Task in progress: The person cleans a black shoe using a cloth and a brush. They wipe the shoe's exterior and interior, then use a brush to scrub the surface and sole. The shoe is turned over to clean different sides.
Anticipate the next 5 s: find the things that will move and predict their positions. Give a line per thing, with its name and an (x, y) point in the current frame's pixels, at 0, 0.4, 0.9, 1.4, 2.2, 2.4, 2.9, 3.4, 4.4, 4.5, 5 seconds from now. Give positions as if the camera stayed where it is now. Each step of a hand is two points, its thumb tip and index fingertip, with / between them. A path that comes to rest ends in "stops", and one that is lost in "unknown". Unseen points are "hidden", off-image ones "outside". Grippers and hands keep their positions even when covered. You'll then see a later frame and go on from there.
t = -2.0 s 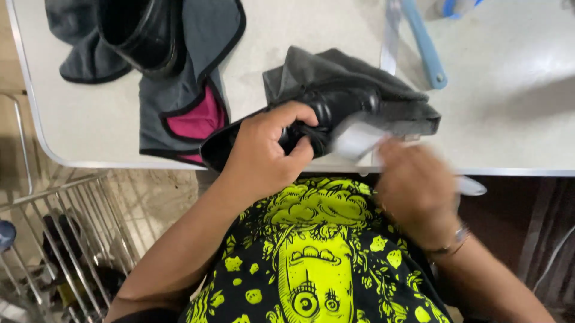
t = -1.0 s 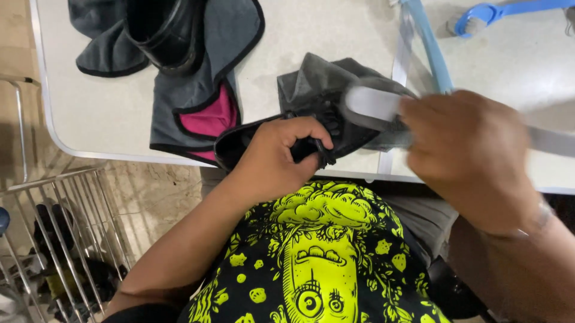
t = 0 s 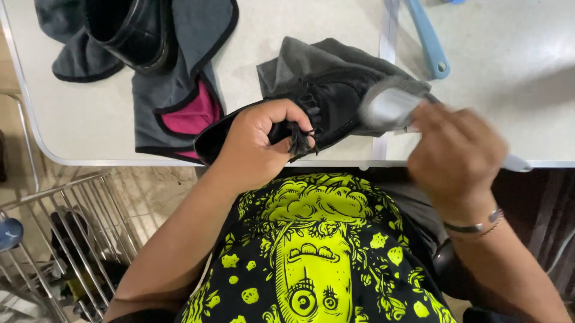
white long-handled brush with gray bristles: (404, 109) (386, 116) (365, 156) (369, 111) (364, 158) (381, 100) (347, 149) (369, 111) (379, 114) (347, 133) (401, 99)
left hand: (308, 144)/(312, 134) (312, 142)/(311, 136) (315, 137)/(311, 135) (308, 131)/(302, 133) (310, 137)/(303, 141) (308, 135)/(302, 139) (308, 140)/(302, 142) (317, 136)/(311, 135) (311, 140)/(305, 141) (314, 139)/(306, 141) (315, 141)/(310, 143)
right hand: (419, 132)/(403, 124) (417, 126)/(399, 121) (396, 168)/(381, 156) (390, 128)/(380, 115) (399, 167)/(389, 170) (412, 114)/(407, 133) (376, 162)/(366, 154) (375, 130)/(362, 154) (384, 142)/(393, 162) (383, 160)/(378, 173) (415, 107)/(422, 101)

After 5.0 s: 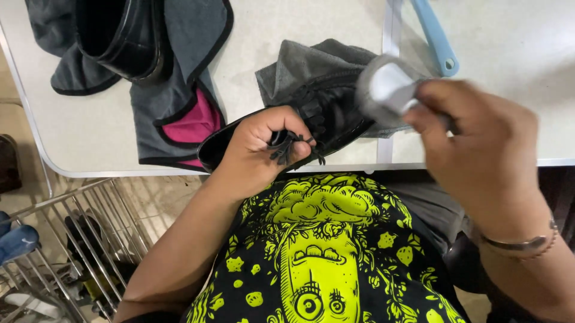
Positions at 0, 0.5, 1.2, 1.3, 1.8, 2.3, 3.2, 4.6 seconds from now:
black leather tassel loafer: (310, 117) (304, 131) (315, 126) (315, 127) (301, 144) (289, 128) (322, 110) (313, 100)
white long-handled brush with gray bristles: (400, 94) (370, 117) (421, 98) (407, 112) (408, 117) (421, 111) (415, 76) (337, 151)
left hand: (311, 142)/(307, 144) (316, 150)/(311, 152) (317, 146)/(312, 143) (317, 148)/(312, 144) (315, 181)/(310, 101) (269, 167)/(256, 154) (286, 169)/(318, 132) (267, 148)/(310, 133)
right hand: (416, 102)/(423, 95) (420, 136)/(387, 123) (439, 123)/(427, 115) (425, 126)/(422, 121) (424, 128)/(424, 126) (428, 121)/(435, 118) (430, 89)/(423, 97) (359, 159)/(365, 164)

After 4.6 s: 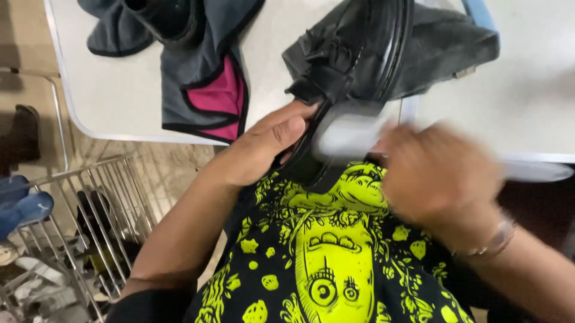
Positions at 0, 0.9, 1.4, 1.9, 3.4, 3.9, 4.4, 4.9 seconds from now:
black leather tassel loafer: (346, 81) (353, 87) (351, 83) (356, 89) (351, 16) (363, 22) (297, 24) (305, 87)
white long-handled brush with gray bristles: (364, 136) (329, 178) (364, 131) (334, 190) (449, 64) (429, 106) (491, 106) (439, 103)
left hand: (296, 125)/(337, 116) (275, 119)/(349, 109) (272, 116)/(357, 126) (323, 154)/(354, 121) (231, 68)/outside (179, 72)/outside (311, 120)/(297, 20) (257, 153)/(291, 132)
right hand: (387, 145)/(390, 153) (359, 165)/(379, 162) (392, 140)/(383, 147) (360, 169)/(354, 170) (435, 118)/(431, 93) (435, 136)/(446, 120) (474, 141)/(511, 98) (436, 136)/(454, 94)

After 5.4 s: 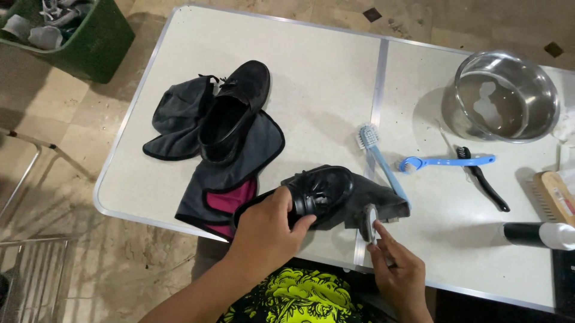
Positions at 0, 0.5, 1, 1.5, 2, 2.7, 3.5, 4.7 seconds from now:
black leather tassel loafer: (301, 197) (307, 196) (308, 197) (319, 192) (301, 202) (286, 194) (339, 239) (336, 216)
white long-handled brush with gray bristles: (372, 228) (369, 226) (327, 237) (301, 191) (401, 240) (384, 235) (464, 249) (464, 249)
left hand: (313, 221)/(288, 213) (300, 222)/(289, 188) (296, 225)/(291, 172) (297, 221)/(276, 156) (289, 234)/(276, 182) (255, 214)/(246, 186) (280, 231)/(289, 192) (275, 243)/(288, 172)
right hand: (372, 248)/(378, 221) (372, 243)/(373, 224) (343, 254)/(337, 227) (322, 225)/(308, 191) (403, 256)/(405, 234) (398, 234)/(391, 229) (407, 270)/(407, 227) (398, 237)/(407, 214)

